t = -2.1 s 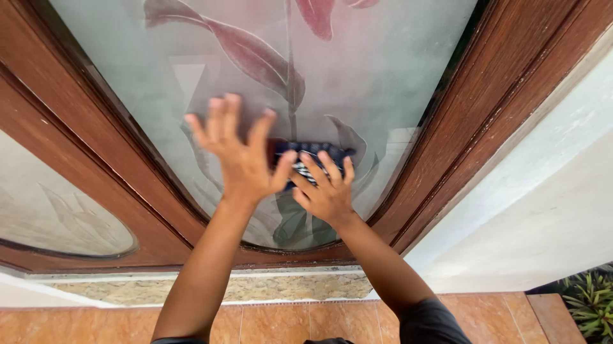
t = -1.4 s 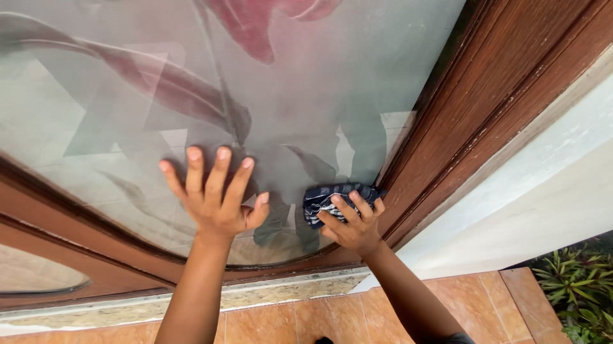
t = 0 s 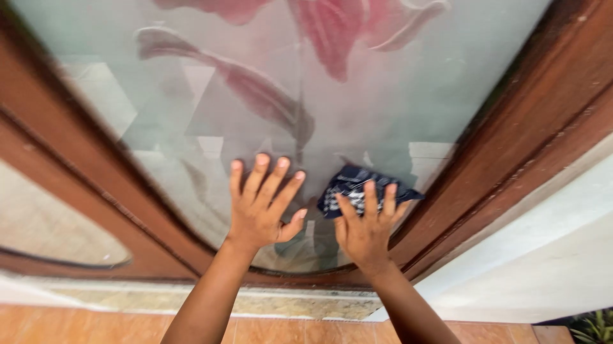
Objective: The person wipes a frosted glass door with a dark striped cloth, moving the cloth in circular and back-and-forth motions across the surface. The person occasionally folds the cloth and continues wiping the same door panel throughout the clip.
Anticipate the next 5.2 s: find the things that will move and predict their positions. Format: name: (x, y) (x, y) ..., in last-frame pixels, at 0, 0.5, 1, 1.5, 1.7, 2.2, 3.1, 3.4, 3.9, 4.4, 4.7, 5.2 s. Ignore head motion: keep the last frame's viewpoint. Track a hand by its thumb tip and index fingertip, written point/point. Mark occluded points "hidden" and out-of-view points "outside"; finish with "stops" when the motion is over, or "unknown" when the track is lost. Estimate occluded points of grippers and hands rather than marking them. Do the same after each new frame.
dark striped cloth: (362, 191) (284, 175) (269, 107) (265, 166) (256, 121) (259, 217) (391, 182) (465, 162) (410, 223) (325, 262) (254, 239) (218, 148)
left hand: (305, 211)/(303, 176) (191, 176)/(175, 150) (209, 190)/(200, 169) (197, 198)/(193, 180) (196, 199)/(192, 181) (198, 197)/(188, 180) (275, 171)/(251, 136) (265, 194)/(238, 165) (259, 216)/(233, 194) (246, 246)/(245, 224) (234, 269)/(232, 230) (189, 256)/(192, 203)
right hand: (339, 211)/(335, 194) (270, 196)/(251, 181) (224, 140)/(232, 111) (239, 197)/(226, 168) (221, 160)/(210, 129) (252, 231)/(238, 223) unknown

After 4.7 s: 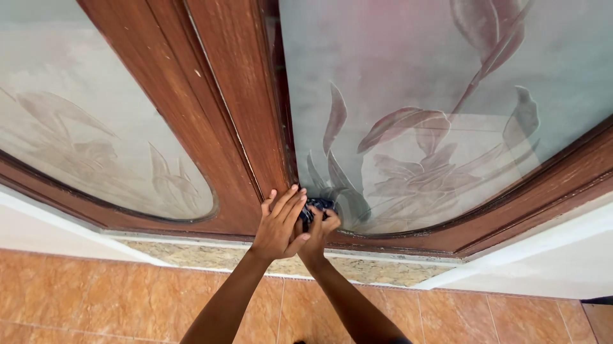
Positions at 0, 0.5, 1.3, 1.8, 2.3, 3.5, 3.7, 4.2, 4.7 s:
dark striped cloth: (316, 209) (314, 107) outside (563, 152) (495, 98) (512, 148) (608, 65) (444, 133) (402, 117)
left hand: (311, 235)/(307, 197) (287, 217)/(282, 166) (363, 169)/(359, 167) (405, 152)/(392, 110) (402, 159)/(388, 111) (391, 150)/(386, 112) (357, 162)/(362, 131) (298, 167)/(265, 121) (299, 168)/(270, 118)
right hand: (301, 224)/(309, 210) (299, 116)/(281, 101) (545, 119)/(554, 115) (494, 165)/(500, 160) (425, 125)/(421, 110) (476, 175)/(470, 164) (531, 104)/(537, 68) (386, 157)/(397, 138) (361, 136)/(358, 123)

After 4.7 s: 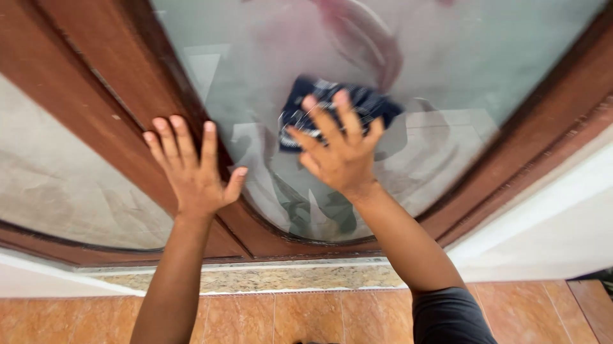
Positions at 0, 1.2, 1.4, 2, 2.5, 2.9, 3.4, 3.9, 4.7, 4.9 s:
dark striped cloth: (335, 115) (372, 184) (354, 205) (433, 121) (347, 182) (269, 145) (414, 157) (314, 176) (394, 163) (373, 177)
left hand: (245, 170)/(209, 124) (295, 184)/(234, 159) (296, 184)/(236, 155) (282, 200)/(237, 175) (276, 210)/(246, 182) (265, 224)/(240, 194) (260, 225)/(252, 195) (289, 217)/(269, 180) (429, 214)/(446, 185) (390, 197)/(396, 173)
right hand: (303, 136)/(291, 123) (362, 201)/(346, 193) (351, 220)/(336, 216) (383, 148)/(385, 122) (319, 214)/(319, 189) (221, 185)/(225, 148) (375, 178)/(389, 146) (289, 197)/(288, 181) (423, 206)/(414, 205) (445, 214)/(428, 214)

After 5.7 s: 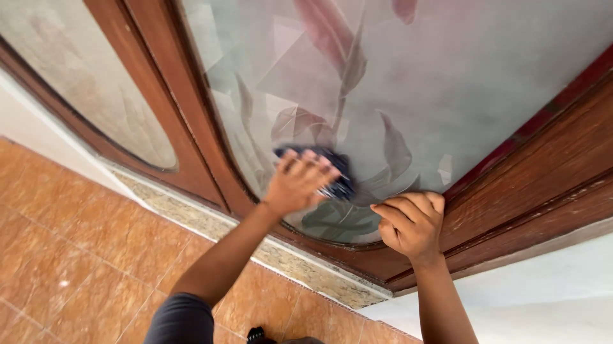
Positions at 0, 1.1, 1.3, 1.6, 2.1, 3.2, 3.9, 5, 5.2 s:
dark striped cloth: (318, 172) (269, 70) (253, 144) (306, 102) (312, 165) (208, 133) (224, 153) (38, 91) (82, 122)
left hand: (331, 188)/(338, 162) (227, 130)/(221, 105) (220, 138)/(221, 127) (220, 129)/(220, 123) (219, 129)/(219, 114) (226, 143)/(219, 115) (264, 183)/(250, 155) (89, 124)/(48, 72) (101, 155)/(87, 116)
right hand: (386, 208)/(373, 208) (229, 106)/(235, 71) (239, 162)/(226, 136) (253, 117)/(281, 81) (288, 169)/(286, 148) (293, 219)/(279, 202) (283, 234)/(268, 225) (157, 231)/(147, 222) (72, 197)/(49, 176)

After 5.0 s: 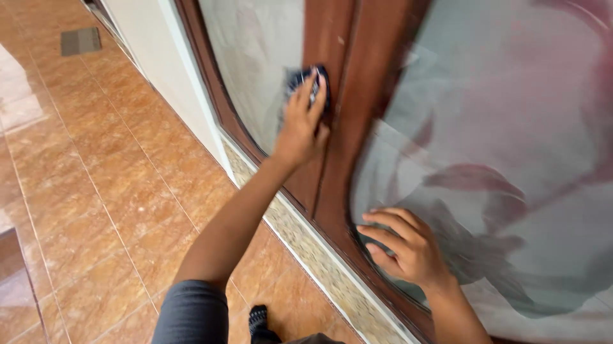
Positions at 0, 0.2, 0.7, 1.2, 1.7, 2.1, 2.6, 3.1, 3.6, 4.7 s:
dark striped cloth: (306, 91) (307, 119) (232, 7) (247, 41) (191, 9) outside (240, 68) (303, 72) outside (298, 125)
left hand: (317, 123)/(327, 81) (303, 147)/(317, 116) (253, 39)/outside (247, 77)/(258, 64) (215, 42)/(206, 13) (228, 27)/(235, 18) (248, 94)/(253, 79) (279, 93)/(284, 87) (245, 24)/(260, 27) (259, 116)/(265, 90)
right hand: (368, 238)/(360, 226) (301, 180)/(295, 158) (252, 123)/(252, 106) (241, 100)/(239, 96) (259, 105)/(262, 107) (263, 106)/(264, 102) (277, 124)/(278, 117) (257, 102)/(296, 99) (302, 21)/outside (282, 121)/(291, 125)

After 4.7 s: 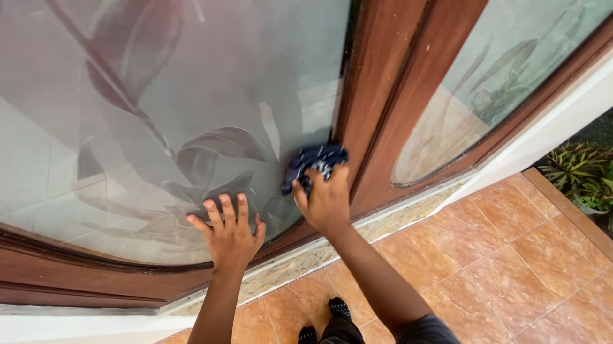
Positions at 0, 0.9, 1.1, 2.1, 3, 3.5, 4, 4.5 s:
dark striped cloth: (314, 166) (435, 330) outside (325, 337) outside outside outside (468, 334)
left hand: (253, 216)/(243, 190) outside/(400, 300) (502, 331)/(491, 313) (285, 339)/(291, 326) outside outside outside/(471, 324) (459, 301)/(452, 303)
right hand: (296, 182)/(308, 173) (449, 319)/(439, 312) (511, 315)/(496, 307) (380, 302)/(376, 295) outside outside outside/(476, 336) (466, 318)/(466, 316)

